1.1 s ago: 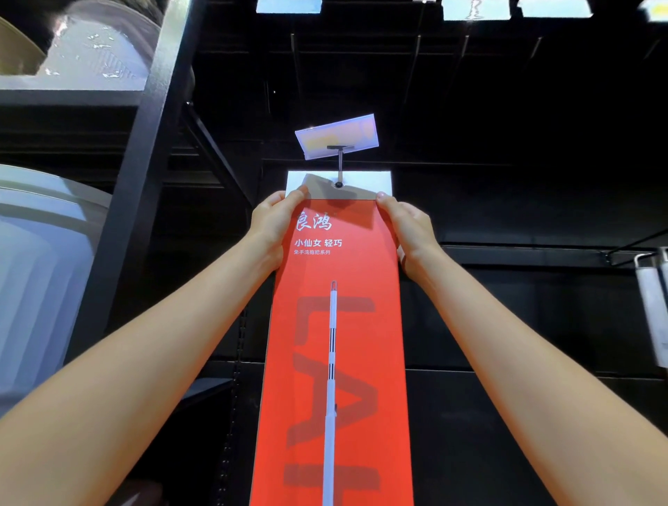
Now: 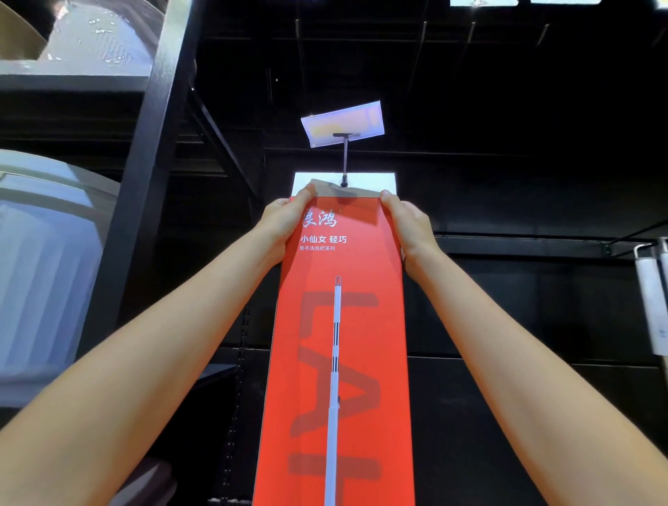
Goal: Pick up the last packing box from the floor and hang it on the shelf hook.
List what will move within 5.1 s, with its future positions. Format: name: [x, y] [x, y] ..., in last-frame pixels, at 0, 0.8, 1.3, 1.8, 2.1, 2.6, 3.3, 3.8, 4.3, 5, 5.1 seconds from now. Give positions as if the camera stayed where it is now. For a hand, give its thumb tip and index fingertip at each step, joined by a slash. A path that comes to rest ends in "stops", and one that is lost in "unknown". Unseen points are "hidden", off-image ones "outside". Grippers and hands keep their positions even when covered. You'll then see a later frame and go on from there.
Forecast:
tall red mop box: [335, 386] [345, 450] [340, 453] [347, 454] [344, 455] [343, 448] [345, 439] [347, 446] [344, 456] [340, 473] [338, 479]
left hand: [317, 185]/[313, 207] [320, 284]/[317, 292] [309, 431]/[307, 423] outside outside outside [262, 485]/[312, 492] [261, 484]/[301, 475] outside/[284, 475] outside outside
right hand: [381, 191]/[378, 211] [390, 278]/[395, 278] [403, 423]/[400, 405] outside outside outside outside/[395, 490] outside/[392, 491] outside/[398, 490] outside outside

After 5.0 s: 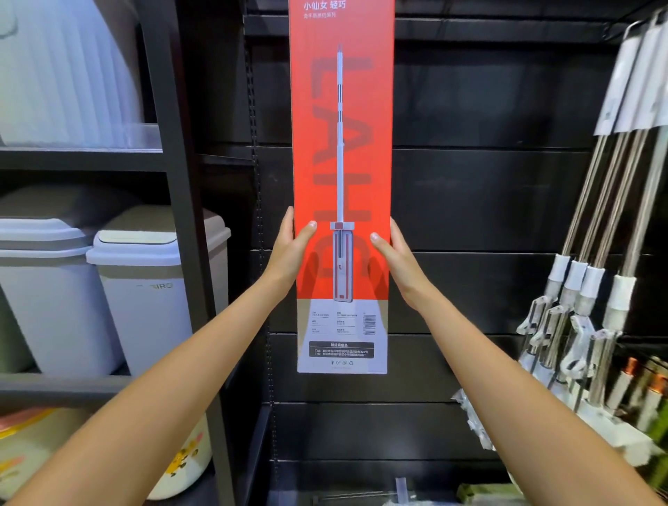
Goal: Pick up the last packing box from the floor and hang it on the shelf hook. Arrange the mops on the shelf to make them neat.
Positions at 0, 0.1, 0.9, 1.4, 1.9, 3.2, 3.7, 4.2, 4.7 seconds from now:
tall red mop box: [341, 172] [340, 173] [352, 197] [352, 197] hidden hidden hidden hidden hidden
white sponge mop with steel handle: [621, 292] [621, 292] [621, 292] [621, 292] [621, 292] [558, 337] stops
left hand: [318, 220]/[302, 204] [323, 227]/[296, 208] [464, 296]/[442, 270] [615, 382]/[579, 352] [622, 435]/[591, 414] [593, 418]/[546, 395] [591, 422]/[543, 390] [578, 424]/[532, 394] [582, 428]/[535, 400]
right hand: [364, 231]/[374, 212] [363, 236]/[377, 219] [516, 298]/[510, 277] outside/[656, 365] outside [573, 424]/[576, 416] [574, 429]/[582, 395] [575, 420]/[564, 395] [579, 427]/[564, 403]

